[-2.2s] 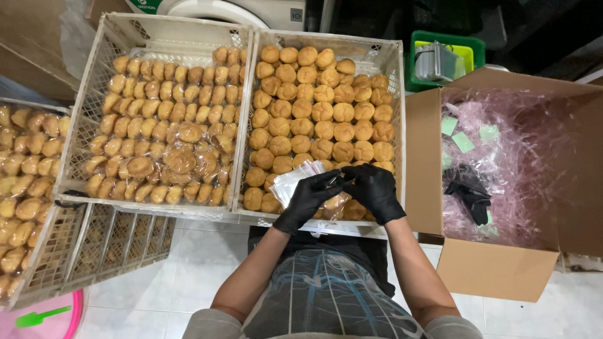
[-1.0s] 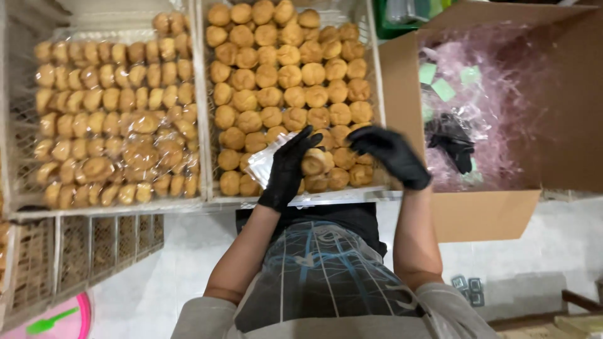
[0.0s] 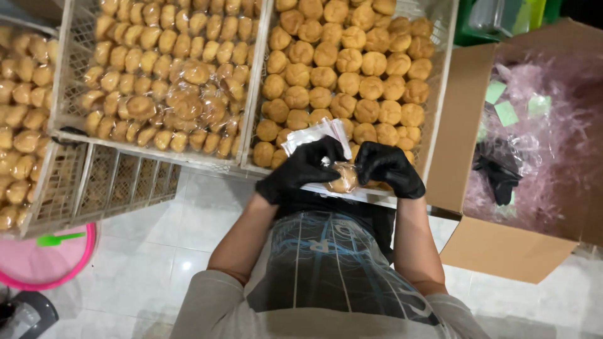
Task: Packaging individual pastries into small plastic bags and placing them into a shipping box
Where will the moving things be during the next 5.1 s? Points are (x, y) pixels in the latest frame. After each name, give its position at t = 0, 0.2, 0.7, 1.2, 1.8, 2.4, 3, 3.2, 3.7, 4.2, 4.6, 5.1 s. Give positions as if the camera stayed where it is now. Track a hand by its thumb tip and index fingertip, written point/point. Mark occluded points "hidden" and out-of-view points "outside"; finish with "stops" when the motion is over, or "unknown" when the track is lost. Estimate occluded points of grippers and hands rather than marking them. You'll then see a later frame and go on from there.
round golden pastry: (343, 177) (252, 124) (218, 108) stops
round golden pastry: (421, 27) (421, 27) (421, 27) outside (332, 142) (353, 128) (348, 133) (355, 136) (349, 133) (352, 135) (348, 141) (343, 151)
small clear plastic bag: (343, 176) (252, 122) (218, 108) stops
small clear plastic bag: hidden hidden hidden (321, 141) (315, 142) (333, 141) (338, 143) (338, 146) (341, 145) (344, 145) (342, 149) (341, 155)
stack of clear plastic bags: (316, 141) (316, 141) (316, 141) (316, 141) (309, 155) (345, 179) stops
left hand: (338, 181)/(333, 165) (288, 147)/(262, 103) (333, 139)/(307, 112) (314, 132)/(317, 110) (308, 126)/(311, 117) (343, 151)/(334, 130) (346, 150)/(333, 121) (349, 148)/(338, 126) (350, 151)/(335, 123) (353, 155)/(339, 125) (349, 159)/(340, 131) (351, 165)/(344, 138)
right hand: (362, 168)/(355, 172) (363, 160)/(358, 161) (373, 34)/(377, 28) outside (326, 155)/(322, 135) (345, 138)/(352, 114) (355, 135)/(360, 121) (347, 145)/(358, 121) (355, 134)/(361, 123) (362, 139)/(366, 124) (354, 150)/(356, 135) (353, 157)/(353, 146)

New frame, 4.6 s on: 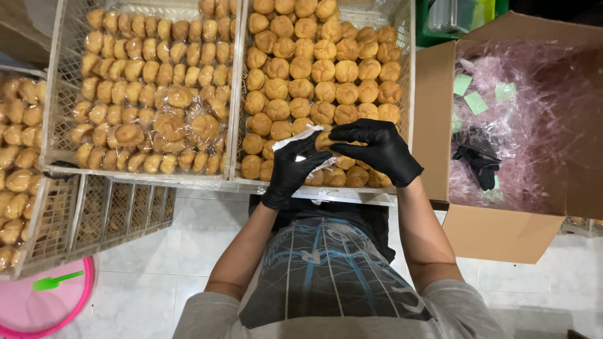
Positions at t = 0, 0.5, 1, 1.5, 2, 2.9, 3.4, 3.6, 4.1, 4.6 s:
round golden pastry: (327, 141) (324, 152) (325, 159) (327, 157) (353, 170) (345, 160) (347, 157) (349, 157) (340, 157) (342, 162)
small clear plastic bag: (321, 149) (323, 156) (325, 161) (327, 159) (353, 169) (345, 159) (347, 158) (348, 157) (340, 155) (342, 160)
left hand: (331, 159)/(318, 133) (334, 165)/(323, 140) (337, 166)/(326, 140) (343, 158)/(337, 133) (365, 166)/(361, 139) (348, 151)/(350, 133) (361, 164)/(352, 130) (362, 165)/(355, 133) (353, 154)/(346, 129) (338, 142)/(341, 127)
right hand: (331, 148)/(331, 133) (333, 155)/(331, 144) (342, 156)/(335, 149) (340, 142)/(347, 132) (364, 141)/(374, 135) (599, 90)/(597, 82) (409, 138)/(406, 124) (365, 158)/(366, 145) (365, 141)/(367, 144) (348, 156)/(359, 142)

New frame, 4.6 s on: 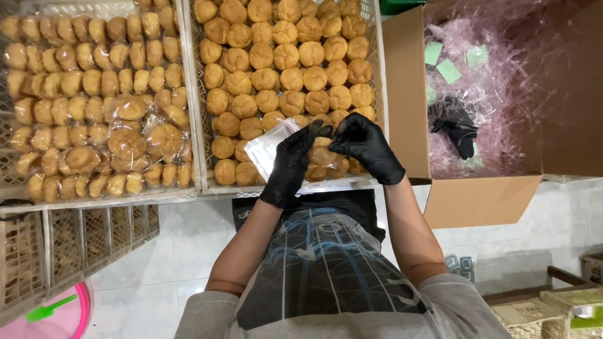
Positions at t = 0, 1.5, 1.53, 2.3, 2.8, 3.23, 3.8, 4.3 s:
round golden pastry: (322, 153) (143, 115) stops
round golden pastry: hidden (304, 20) (304, 20) (293, 1) (321, 125) (329, 133) (326, 147) (324, 164)
small clear plastic bag: (322, 151) (143, 115) stops
small clear plastic bag: hidden hidden hidden (291, 146) (308, 135) (315, 143) (320, 152) (322, 163)
left hand: (314, 134)/(315, 118) (287, 135)/(263, 126) (284, 135)/(264, 128) (276, 128)/(276, 123) (315, 137)/(311, 120) (321, 152)/(309, 127) (334, 160)/(320, 131) (334, 158)/(326, 134)
right hand: (327, 148)/(336, 132) (306, 44)/(309, 34) (303, 34)/(307, 24) outside (325, 111)/(339, 111) (335, 136)/(340, 116) (339, 146)/(336, 138) (336, 150)/(330, 145)

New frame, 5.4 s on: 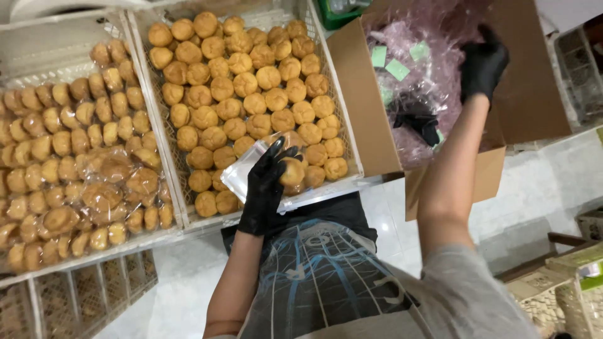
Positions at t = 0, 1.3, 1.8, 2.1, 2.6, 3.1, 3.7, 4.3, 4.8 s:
round golden pastry: (291, 171) (185, 203) (138, 213) stops
round golden pastry: hidden hidden hidden hidden (267, 37) (264, 163) (262, 140) (263, 152) (271, 166)
small clear plastic bag: (291, 168) (190, 191) (138, 213) stops
small clear plastic bag: hidden hidden hidden hidden (258, 164) (220, 151) (258, 157) (259, 163) (269, 172)
left hand: (288, 159)/(283, 132) (194, 190)/(178, 170) (260, 160)/(234, 139) (249, 160)/(241, 148) (240, 159)/(243, 149) (215, 149)/(209, 139) (271, 161)/(248, 144) (272, 162)/(251, 144) (284, 174)/(267, 152)
right hand: (468, 56)/(469, 39) (305, 161)/(300, 163) (261, 54)/(263, 46) (231, 41)/(255, 35) (266, 24)/(255, 22) (262, 168)/(257, 152) (261, 153)/(263, 124) (270, 157)/(267, 146) (278, 164)/(272, 153)

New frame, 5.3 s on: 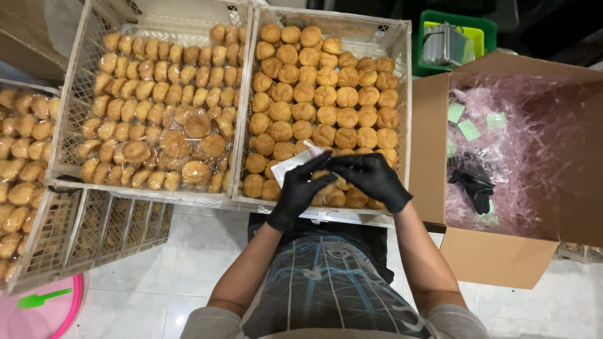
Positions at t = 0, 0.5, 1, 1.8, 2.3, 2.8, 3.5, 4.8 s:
round golden pastry: (324, 182) (339, 190) (319, 183) (326, 181) (332, 184) (332, 184) (232, 155) (146, 112)
small clear plastic bag: (324, 182) (339, 186) (320, 181) (326, 180) (332, 182) (332, 182) (233, 154) (146, 112)
left hand: (339, 181)/(333, 156) (346, 181)/(344, 158) (325, 170)/(331, 158) (335, 171)/(342, 153) (338, 167)/(344, 153) (335, 168)/(342, 158) (260, 150)/(245, 122) (295, 149)/(296, 146)
right hand: (337, 171)/(335, 168) (372, 153)/(381, 149) (548, 131)/(552, 125) (550, 148)/(538, 146) (561, 186)/(524, 198) (348, 181)/(355, 162) (353, 175)/(348, 173) (305, 93)/(300, 78)

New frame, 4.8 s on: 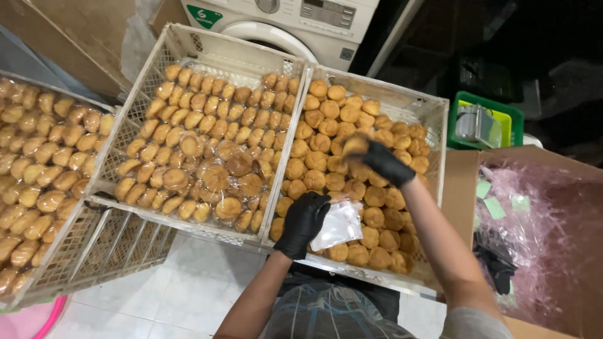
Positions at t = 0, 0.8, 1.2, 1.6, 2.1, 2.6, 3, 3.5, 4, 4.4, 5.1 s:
round golden pastry: (355, 148) (368, 211) (370, 213) (376, 214) (373, 221) (368, 230) (367, 237) (361, 244) (360, 243) (361, 245) (361, 240)
small clear plastic bag: (339, 212) (349, 217) (355, 222) (363, 222) (367, 228) (366, 235) (366, 239) (361, 242) (361, 239) stops
left hand: (328, 203)/(329, 199) (357, 225)/(350, 207) (362, 230)/(351, 203) (371, 229)/(359, 200) (375, 235)/(369, 206) (379, 242)/(371, 212) (377, 240)/(369, 212) (371, 240)/(366, 214) (372, 232)/(369, 211) (371, 236)/(367, 208) (364, 229)/(366, 206)
right hand: (349, 155)/(344, 139) (358, 222)/(370, 196) (373, 222)/(378, 201) (385, 211)/(390, 198) (384, 226)/(384, 215) (379, 231)/(377, 221) (380, 235)/(375, 225) (377, 239)/(366, 234) (367, 217)/(373, 210) (377, 214)/(383, 213) (512, 211)/(511, 202)

